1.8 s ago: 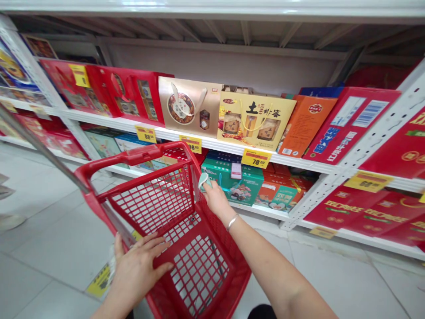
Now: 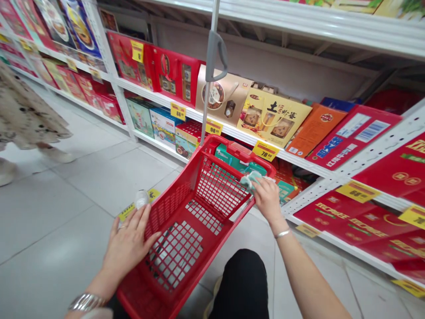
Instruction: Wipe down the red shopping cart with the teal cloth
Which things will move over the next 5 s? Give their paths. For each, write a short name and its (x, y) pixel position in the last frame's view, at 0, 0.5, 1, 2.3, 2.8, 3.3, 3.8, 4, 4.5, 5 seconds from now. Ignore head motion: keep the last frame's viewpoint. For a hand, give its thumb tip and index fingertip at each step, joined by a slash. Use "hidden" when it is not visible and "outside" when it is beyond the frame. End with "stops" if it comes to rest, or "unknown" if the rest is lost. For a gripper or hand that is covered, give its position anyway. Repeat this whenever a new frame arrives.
red shopping cart: (196, 220) (199, 217) (205, 210) (206, 198) (207, 198) (205, 199) (203, 195) (200, 196) (195, 201) (190, 204)
teal cloth: (251, 181) (238, 202) (187, 257) (266, 190) (244, 227) (269, 200) (259, 179) (253, 189) (242, 219) (259, 213)
left hand: (156, 230)/(148, 207) (164, 221)/(157, 197) (169, 236)/(160, 214) (168, 207)/(168, 194) (187, 198)/(190, 193) (181, 195)/(190, 191) (179, 191)/(187, 188) (174, 187)/(178, 182) (192, 270)/(196, 232) (167, 237)/(170, 212)
right hand: (253, 190)/(247, 184) (237, 215)/(232, 208) (183, 282)/(173, 271) (269, 197)/(264, 192) (250, 245)/(234, 232) (276, 205)/(268, 195) (265, 186)/(257, 182) (259, 198)/(252, 193) (254, 232)/(245, 219) (263, 211)/(257, 206)

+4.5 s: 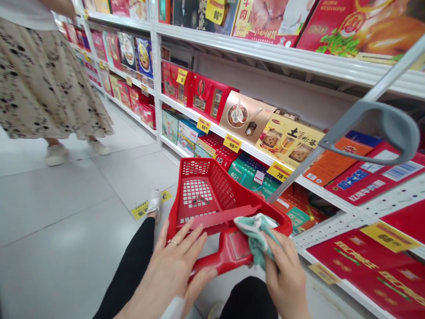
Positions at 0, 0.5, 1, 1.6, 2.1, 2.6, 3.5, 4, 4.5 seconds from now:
red shopping cart: (216, 206) (210, 208) (209, 199) (214, 197) (214, 195) (218, 188) (223, 187) (224, 184) (224, 183)
teal cloth: (258, 233) (274, 232) (229, 265) (246, 209) (235, 202) (251, 199) (232, 194) (237, 193) (260, 202)
left hand: (206, 270)/(214, 235) (187, 233)/(192, 211) (176, 218)/(188, 203) (191, 201)/(195, 188) (182, 178)/(188, 165) (187, 173)/(190, 153) (201, 175)/(196, 152) unknown
right hand: (269, 248)/(260, 233) (279, 230)/(273, 224) (240, 275)/(231, 260) (236, 221)/(238, 208) (231, 210)/(225, 198) (243, 203)/(237, 193) (236, 201)/(231, 190) (247, 202)/(238, 188) (265, 208)/(260, 200)

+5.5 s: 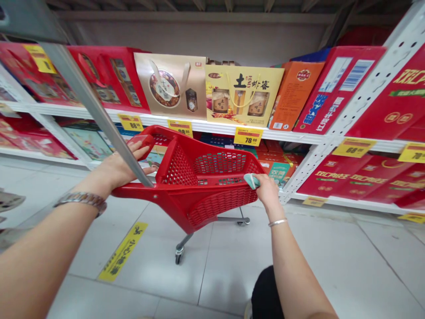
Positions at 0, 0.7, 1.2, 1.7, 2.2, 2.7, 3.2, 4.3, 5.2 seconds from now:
red shopping cart: (195, 179) (192, 182) (200, 179) (199, 181) (201, 196) (209, 187) (203, 188) (198, 187) (196, 185)
teal cloth: (252, 181) (213, 171) (253, 180) (229, 185) (206, 182) (182, 199) (256, 191) (218, 193) (235, 200)
left hand: (151, 168)/(145, 148) (153, 169)/(149, 149) (160, 166)/(156, 148) (156, 171)/(153, 152) (159, 178)/(153, 157) (160, 181)/(155, 160) (153, 175)/(151, 156) (144, 163)/(139, 149) unknown
right hand: (261, 186)/(250, 177) (217, 180)/(216, 165) (262, 184)/(253, 178) (225, 197)/(218, 183) (211, 182)/(211, 171) (189, 210)/(176, 205) (268, 199)/(257, 192) (223, 198)/(214, 188) (238, 204)/(232, 198)

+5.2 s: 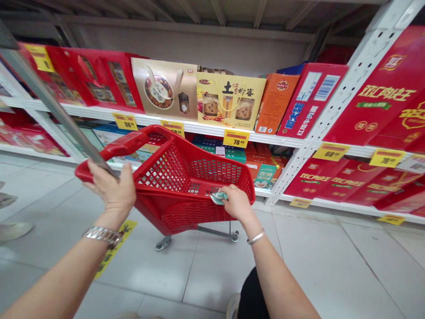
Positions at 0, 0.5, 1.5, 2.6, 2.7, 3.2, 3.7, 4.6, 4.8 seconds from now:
red shopping cart: (183, 182) (177, 183) (186, 184) (184, 187) (183, 186) (176, 187) (176, 189) (146, 226) (140, 246)
teal cloth: (219, 197) (205, 202) (165, 193) (223, 212) (217, 213) (208, 225) (223, 206) (200, 270) outside
right hand: (222, 200)/(217, 195) (212, 207)/(202, 197) (168, 206)/(154, 195) (231, 220)/(220, 214) (225, 221)/(215, 219) (221, 228)/(201, 226) (233, 210)/(216, 204) (215, 268)/(189, 269) (206, 318)/outside

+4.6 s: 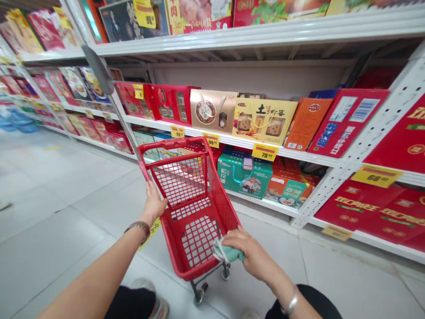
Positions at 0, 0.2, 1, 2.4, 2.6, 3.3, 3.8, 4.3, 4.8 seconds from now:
red shopping cart: (189, 208) (186, 220) (179, 256) (197, 247) (194, 253) (193, 259) (196, 265) (188, 257) (200, 260)
teal cloth: (227, 252) (214, 290) (213, 194) (245, 201) (233, 231) (213, 271) (267, 230) (178, 314) (229, 288)
left hand: (167, 198)/(150, 180) (159, 200)/(144, 186) (130, 303)/(124, 263) outside outside (137, 318)/(137, 286) outside/(148, 316) outside/(151, 304) outside/(168, 300)
right hand: (239, 255)/(219, 247) (231, 290)/(210, 279) (221, 201)/(210, 190) (258, 208)/(243, 196) (249, 240)/(230, 226) (244, 280)/(216, 261) (287, 248)/(263, 229) (201, 317)/(166, 311) (249, 297)/(221, 287)

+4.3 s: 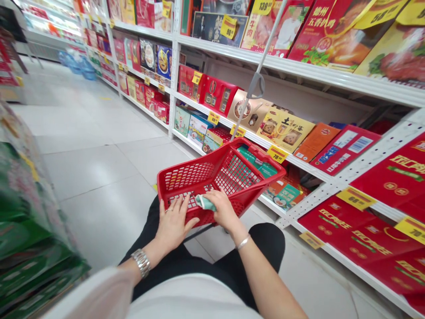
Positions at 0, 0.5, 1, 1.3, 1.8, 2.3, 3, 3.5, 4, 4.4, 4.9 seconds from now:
red shopping cart: (216, 182) (222, 186) (230, 192) (229, 187) (226, 183) (221, 178) (216, 173) (210, 176) (222, 187) (215, 187) (222, 188)
teal cloth: (205, 203) (232, 207) (218, 233) (201, 224) (233, 213) (234, 213) (237, 187) (246, 187) (211, 189) (234, 191) (204, 187)
left hand: (196, 216)/(189, 197) (200, 213)/(201, 196) (200, 207)/(197, 211) (190, 198)/(191, 202) (207, 216)/(205, 212) (214, 226)/(232, 206) (184, 149)/(174, 135) (191, 166)/(182, 166) (202, 195)/(197, 188) (197, 198)/(190, 191) (197, 193)/(186, 191)
right hand: (216, 210)/(200, 199) (242, 215)/(228, 205) (225, 247)/(212, 225) (205, 231)/(195, 219) (238, 221)/(230, 207) (234, 220)/(230, 205) (241, 193)/(234, 185) (241, 194)/(238, 180) (211, 189)/(207, 182) (234, 191)/(231, 194) (200, 186)/(201, 185)

